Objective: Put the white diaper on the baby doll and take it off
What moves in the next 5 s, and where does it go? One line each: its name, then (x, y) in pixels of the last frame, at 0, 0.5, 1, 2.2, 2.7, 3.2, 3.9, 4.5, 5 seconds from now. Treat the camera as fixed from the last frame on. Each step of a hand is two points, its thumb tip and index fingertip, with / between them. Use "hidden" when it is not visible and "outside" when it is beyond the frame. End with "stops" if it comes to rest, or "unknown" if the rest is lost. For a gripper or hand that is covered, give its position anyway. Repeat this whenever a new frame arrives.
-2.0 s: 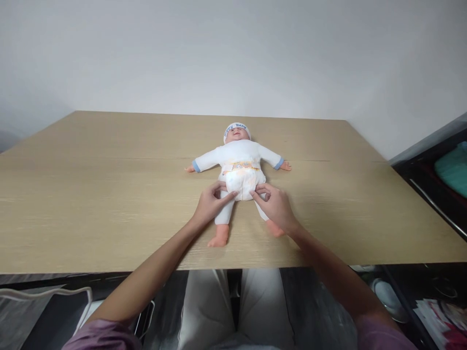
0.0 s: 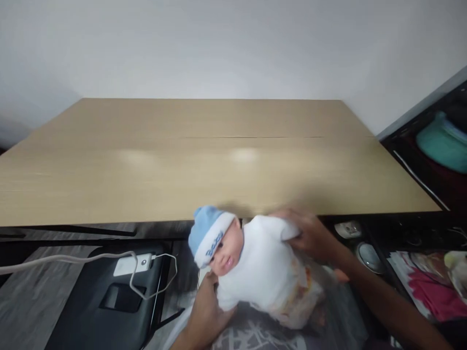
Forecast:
baby doll in white outfit: (269, 272) (249, 298) (247, 305) (249, 276) (241, 303) (237, 310) (238, 304) (250, 325) (255, 212)
white diaper: (301, 297) (276, 313) (278, 311) (293, 305) (273, 257) (258, 220) (260, 251) stops
left hand: (233, 298)/(226, 274) (229, 335)/(222, 318) (276, 325)/(279, 306) (296, 304)/(294, 282) (291, 316)/(293, 294) (284, 334)/(288, 315) outside/(295, 334) (213, 322)/(195, 293) (226, 216)/(218, 194)
right hand: (282, 231)/(269, 219) (267, 262)/(257, 251) (280, 288)/(272, 282) (296, 321)/(307, 337) unknown

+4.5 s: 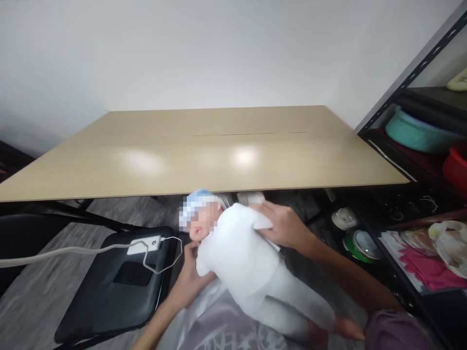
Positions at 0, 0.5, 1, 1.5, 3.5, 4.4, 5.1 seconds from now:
baby doll in white outfit: (244, 258) (249, 184) (242, 160) (237, 140) (236, 120) stops
white diaper: (252, 199) (252, 199) (252, 199) (252, 199) (258, 217) (246, 190) (245, 190)
left hand: (215, 266)/(200, 246) (225, 183)/(219, 170) (219, 158)/(210, 157) (219, 139)/(209, 132) (262, 218)/(261, 220) (241, 195)/(243, 194) (238, 205)/(240, 205)
right hand: (255, 224)/(247, 209) (273, 176)/(274, 171) (263, 154)/(265, 151) (258, 137)/(259, 132) unknown

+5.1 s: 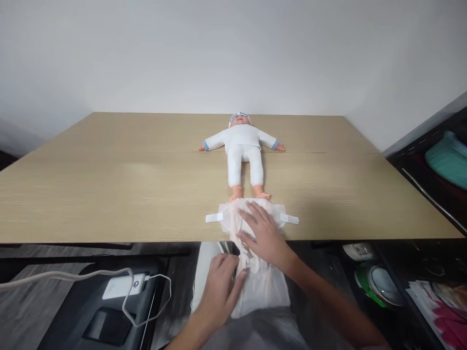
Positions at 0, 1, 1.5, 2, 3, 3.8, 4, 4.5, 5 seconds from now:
baby doll in white outfit: (242, 140) (241, 140) (237, 131) (234, 127) (239, 137) stops
white diaper: (252, 248) (251, 239) (244, 198) (241, 184) (241, 179) (241, 180) (242, 177) (239, 152) (241, 163)
left hand: (243, 272)/(245, 269) (254, 185)/(262, 181) (253, 137)/(255, 125) (252, 149)/(254, 137) (222, 187)/(228, 177) (234, 198)/(233, 180) (230, 187)/(231, 184) (232, 132)/(231, 136) (228, 146)/(231, 151)
right hand: (240, 233)/(238, 212) (238, 226)/(235, 205) (228, 176)/(228, 163) (242, 162)/(241, 158) (269, 181)/(257, 181) (259, 189)/(253, 176) (257, 191)/(251, 182) (251, 137)/(253, 142) (256, 153)/(258, 154)

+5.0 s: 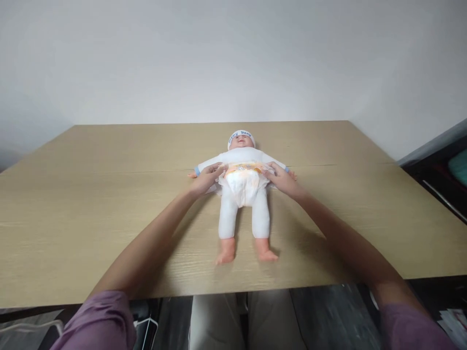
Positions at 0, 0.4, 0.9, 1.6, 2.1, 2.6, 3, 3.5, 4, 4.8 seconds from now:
white diaper: (243, 184) (249, 186) (249, 191) (243, 186) (239, 191) (241, 194) (240, 189) (240, 191) (242, 187) (243, 187)
left hand: (228, 167)/(231, 170) (250, 169)/(252, 165) (266, 184)/(264, 172) (228, 177)/(230, 174) (215, 189)/(209, 189) (228, 170)/(224, 179) (229, 170)/(225, 168) (229, 182)/(231, 188) (242, 205)/(230, 202) (240, 207)/(234, 210)
right hand: (260, 171)/(262, 172) (276, 185)/(281, 185) (280, 177)/(284, 184) (260, 186)/(254, 176) (225, 183)/(229, 176) (222, 182)/(228, 172) (235, 172)/(231, 163) (244, 183)/(240, 175) (250, 206)/(251, 204) (245, 216)/(245, 207)

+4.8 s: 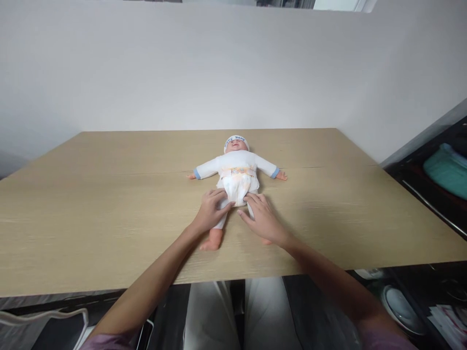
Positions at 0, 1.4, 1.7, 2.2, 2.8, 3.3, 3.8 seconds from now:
baby doll in white outfit: (237, 163) (237, 163) (237, 163) (237, 163) (242, 170) outside outside
white diaper: (238, 186) (239, 188) (239, 187) (239, 187) (247, 197) outside outside
left hand: (235, 202)/(230, 206) (231, 195)/(229, 197) (231, 195)/(225, 195) (211, 184)/(204, 173) (219, 177)/(209, 176) outside outside
right hand: (240, 211)/(239, 203) (246, 198)/(248, 199) (246, 198)/(249, 197) (265, 179)/(268, 168) (267, 170)/(267, 164) (304, 321)/(285, 298) outside

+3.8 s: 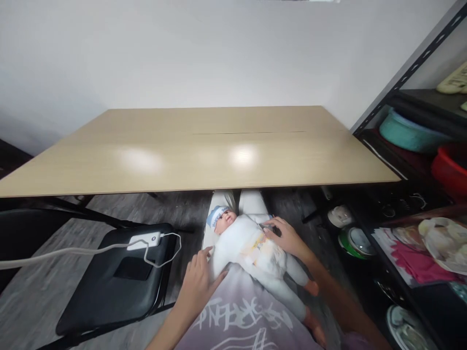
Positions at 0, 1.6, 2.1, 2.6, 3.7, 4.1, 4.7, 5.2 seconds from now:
baby doll in white outfit: (244, 245) (243, 240) (234, 237) (233, 243) (230, 254) (247, 196) (243, 160) (238, 141)
white diaper: (266, 260) hidden hidden (252, 201) (261, 239) stops
left hand: (225, 268)/(219, 250) (287, 261)/(284, 246) (279, 255)/(277, 240) (273, 271)/(273, 254) (209, 273)/(207, 252) (217, 202)/(217, 190) (218, 159)/(210, 157) (217, 139)/(209, 138)

